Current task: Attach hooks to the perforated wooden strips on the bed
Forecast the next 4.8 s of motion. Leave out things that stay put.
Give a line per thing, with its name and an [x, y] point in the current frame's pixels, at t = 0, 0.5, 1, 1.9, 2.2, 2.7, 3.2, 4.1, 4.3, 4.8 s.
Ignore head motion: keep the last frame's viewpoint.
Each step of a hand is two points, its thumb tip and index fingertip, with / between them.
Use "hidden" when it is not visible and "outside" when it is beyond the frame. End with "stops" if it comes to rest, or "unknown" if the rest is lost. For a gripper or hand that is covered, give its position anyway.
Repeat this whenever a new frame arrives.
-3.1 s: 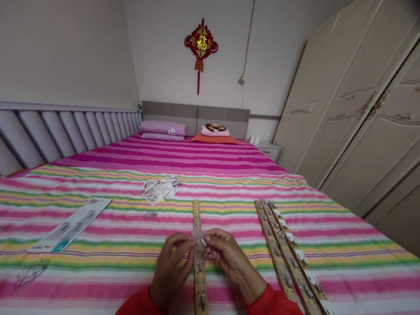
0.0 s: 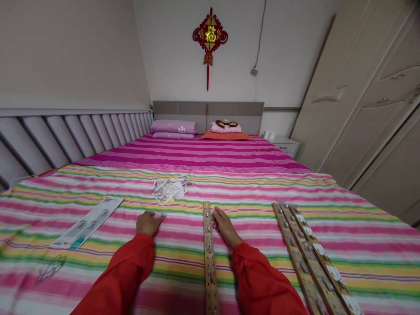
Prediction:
clear adhesive hook: [161, 215] [171, 201] [184, 200] [206, 199] [208, 194] [211, 196] [207, 198] stops
left hand: [164, 215]/[154, 216] [172, 202]/[168, 200] unknown
right hand: [213, 210]/[213, 206] [214, 210]/[213, 206] [214, 209]/[214, 206] [212, 207]/[211, 201] [217, 204]/[214, 204] [213, 196]/[212, 199] [209, 197]/[210, 195] [209, 201]/[209, 195] [208, 199]/[210, 191] [210, 196]/[209, 191]

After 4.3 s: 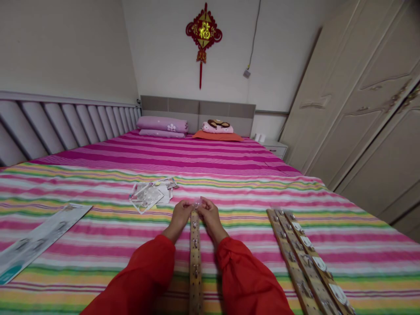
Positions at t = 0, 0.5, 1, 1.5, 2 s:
left hand: [195, 205]/[192, 207] [195, 203]/[195, 202] [199, 198]/[197, 198] [195, 203]/[192, 203] [192, 206]/[191, 207]
right hand: [197, 207]/[200, 197] [199, 203]/[198, 197] [199, 203]/[199, 201] [198, 208]/[200, 209] [199, 211]/[199, 212]

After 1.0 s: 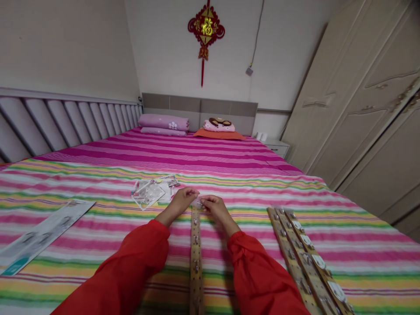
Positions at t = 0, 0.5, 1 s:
left hand: [200, 195]/[198, 195] [196, 200]/[193, 200] [193, 204]/[192, 204]
right hand: [200, 200]/[200, 199] [199, 206]/[200, 206] [200, 209]/[200, 209]

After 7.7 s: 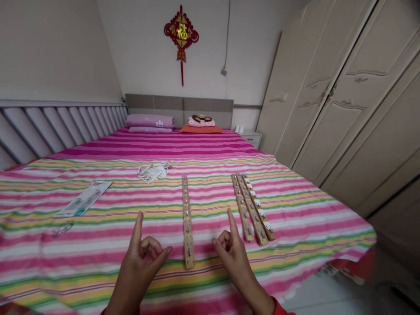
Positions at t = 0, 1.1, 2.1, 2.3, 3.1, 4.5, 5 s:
perforated wooden strip: [187, 216] [154, 201] [152, 200] [155, 201] [162, 213] [170, 206] [171, 199]
perforated wooden strip: [241, 206] [241, 206] [241, 206] [241, 206] [241, 206] [239, 204] [221, 197]
left hand: [170, 243]/[141, 214] [165, 213]/[161, 207] [144, 190]/[148, 197] unknown
right hand: [215, 237]/[219, 218] [171, 219]/[163, 221] [164, 211]/[158, 214] [170, 211]/[165, 214] [186, 228]/[180, 232] [250, 226]/[248, 230] [226, 221]/[224, 225]

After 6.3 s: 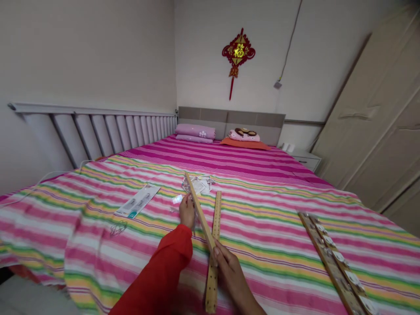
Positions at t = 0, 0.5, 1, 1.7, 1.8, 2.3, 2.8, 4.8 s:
perforated wooden strip: [201, 217] [205, 224] [217, 240] [232, 243] [229, 238] stops
perforated wooden strip: [324, 255] [324, 255] [324, 255] [324, 255] [324, 255] [340, 280] [309, 269] [209, 241]
right hand: [214, 249]/[208, 239] [225, 266]/[218, 251] [245, 296]/[232, 281] [240, 295]/[226, 289] [261, 308]/[248, 312] outside outside [242, 308]/[233, 286]

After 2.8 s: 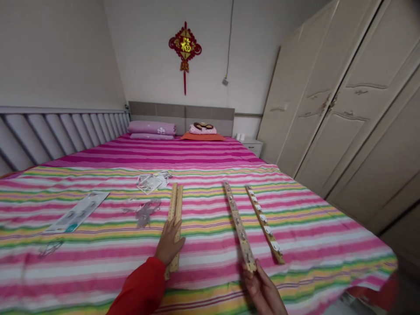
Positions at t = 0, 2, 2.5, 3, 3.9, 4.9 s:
perforated wooden strip: [238, 223] [163, 228] [169, 233] [184, 225] [188, 224] [188, 223]
perforated wooden strip: [263, 222] [263, 222] [263, 222] [263, 222] [263, 222] [243, 215]
left hand: [182, 236]/[181, 221] [136, 192]/[143, 196] [134, 187]/[139, 192] [137, 199]/[140, 191] [189, 240]/[191, 227] [186, 237]/[188, 227]
right hand: [253, 264]/[248, 260] [182, 264]/[180, 254] unknown

